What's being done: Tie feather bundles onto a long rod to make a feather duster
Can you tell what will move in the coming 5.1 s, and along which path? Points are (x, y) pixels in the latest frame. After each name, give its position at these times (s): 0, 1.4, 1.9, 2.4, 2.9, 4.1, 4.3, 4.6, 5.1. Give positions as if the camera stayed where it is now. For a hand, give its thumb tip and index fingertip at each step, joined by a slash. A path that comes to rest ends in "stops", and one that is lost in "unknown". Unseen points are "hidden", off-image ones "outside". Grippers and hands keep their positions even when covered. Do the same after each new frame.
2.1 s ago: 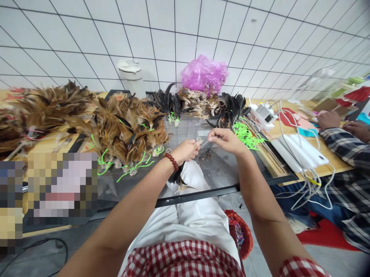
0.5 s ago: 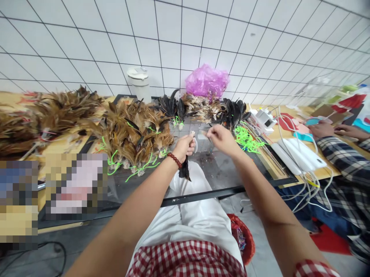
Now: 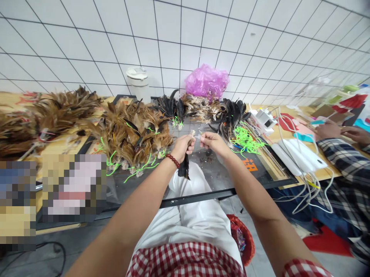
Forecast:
black feather bundle: (185, 162) (189, 160) (201, 143) (199, 137) (199, 131) (197, 130) (199, 131) (199, 132) (200, 129)
left hand: (193, 134)/(194, 140) (193, 129)/(199, 134) (201, 132)/(203, 130) (204, 145)/(205, 145) (203, 138)/(202, 139) (200, 136)/(199, 141) (198, 136)/(198, 138) (198, 142)/(196, 138) (199, 146)/(191, 134)
right hand: (199, 140)/(201, 144) (201, 140)/(203, 142) (214, 128)/(215, 130) (203, 142)/(206, 143) (204, 137)/(207, 140) (200, 142)/(198, 137) (199, 142)/(200, 140) (202, 136)/(205, 140) (203, 135)/(206, 140)

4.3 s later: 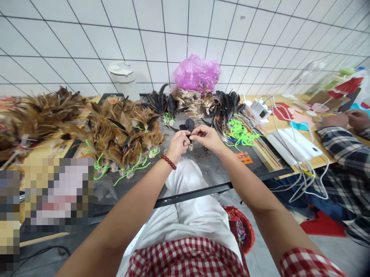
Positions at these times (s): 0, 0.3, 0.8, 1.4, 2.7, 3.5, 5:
black feather bundle: (189, 127) (190, 128) (191, 124) (191, 124) (178, 126) (188, 128) (189, 127)
left hand: (189, 132)/(190, 135) (189, 139)/(188, 134) (191, 142)/(183, 131) (191, 144)/(186, 133) (194, 140)/(192, 138) (189, 141)/(195, 139) (186, 138)/(189, 139)
right hand: (190, 138)/(192, 136) (193, 132)/(198, 136) (194, 131)/(198, 136) (191, 135)/(195, 139) (192, 139)/(194, 142) (193, 142)/(189, 142) (190, 140)/(188, 138)

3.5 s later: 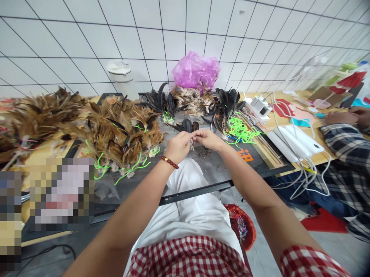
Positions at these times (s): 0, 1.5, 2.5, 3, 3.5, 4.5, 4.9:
left hand: (189, 139)/(195, 138) (186, 136)/(189, 137) (188, 138)/(189, 138) (188, 139)/(186, 138) (188, 136)/(189, 135) (184, 137)/(186, 138) (182, 133)/(181, 135)
right hand: (192, 140)/(189, 140) (189, 139)/(188, 137) (190, 137)/(191, 139) (189, 137)/(191, 139) (189, 136)/(190, 134) (194, 130)/(195, 133) (190, 131)/(192, 134)

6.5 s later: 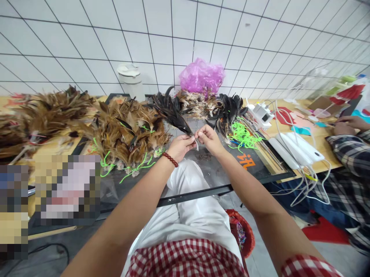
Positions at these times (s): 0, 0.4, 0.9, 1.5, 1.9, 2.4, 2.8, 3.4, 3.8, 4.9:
black feather bundle: (178, 122) (190, 118) (191, 117) (190, 118) (191, 120) (190, 125) (191, 124) (209, 145) (222, 166) (309, 205)
left hand: (198, 138)/(195, 138) (199, 136)/(198, 141) (202, 142)/(199, 141) (202, 143)/(200, 142) (194, 143)/(196, 145) (194, 133)/(193, 139) (203, 144)/(201, 152) (186, 135)/(187, 141) (192, 143)/(191, 148) (194, 151)/(194, 154)
right hand: (198, 132)/(200, 136) (202, 129)/(203, 133) (200, 129)/(202, 133) (200, 128)/(203, 132) (202, 128)/(204, 133) (201, 128)/(203, 133) (199, 137)/(199, 137) (218, 164)/(214, 158) (243, 191)/(235, 181) (336, 229)/(331, 222)

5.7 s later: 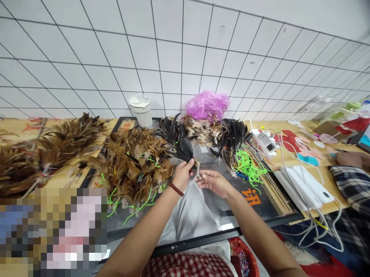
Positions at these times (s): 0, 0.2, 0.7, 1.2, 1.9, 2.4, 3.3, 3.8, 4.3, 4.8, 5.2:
black feather bundle: (186, 152) (190, 152) (190, 155) (190, 153) (191, 151) (207, 147) (191, 151) (209, 145) (212, 143) (188, 146) (191, 148)
left hand: (195, 159)/(194, 165) (198, 163)/(194, 170) (199, 166)/(194, 176) (201, 171)/(201, 175) (193, 163)/(190, 166) (192, 163)/(194, 165) (192, 164)/(191, 166) (189, 162)/(190, 172) (230, 238)/(223, 236) (236, 253)/(222, 238) (237, 244)/(227, 236)
right hand: (202, 174)/(198, 174) (199, 179)/(198, 183) (200, 178)/(198, 182) (201, 174)/(200, 182) (198, 177)/(201, 182) (209, 168)/(206, 171) (203, 172)/(203, 177) (211, 165)/(210, 168) (212, 165)/(215, 163) (204, 167)/(207, 169) (204, 169)/(209, 174)

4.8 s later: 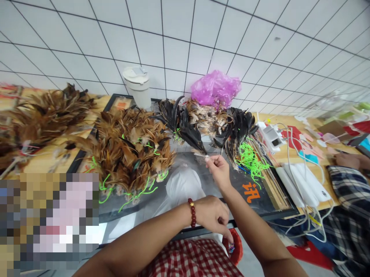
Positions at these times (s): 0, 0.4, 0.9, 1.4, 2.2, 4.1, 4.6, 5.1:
black feather bundle: (192, 135) (196, 137) (187, 140) (197, 141) (182, 130) (184, 128) stops
long thin rod: hidden hidden hidden hidden hidden (281, 147) (338, 181) outside
left hand: (234, 246)/(220, 231) (237, 239)/(226, 229) (203, 157)/(202, 161) (204, 162)/(198, 169) (195, 156)/(191, 155) (206, 163)/(203, 159) (266, 158)/(265, 165) (279, 150)/(271, 143)
right hand: (207, 159)/(210, 160) (207, 161)/(211, 166) (202, 166)/(208, 170) (201, 170)/(201, 170) (198, 161)/(197, 157) (297, 205)/(287, 196) unknown

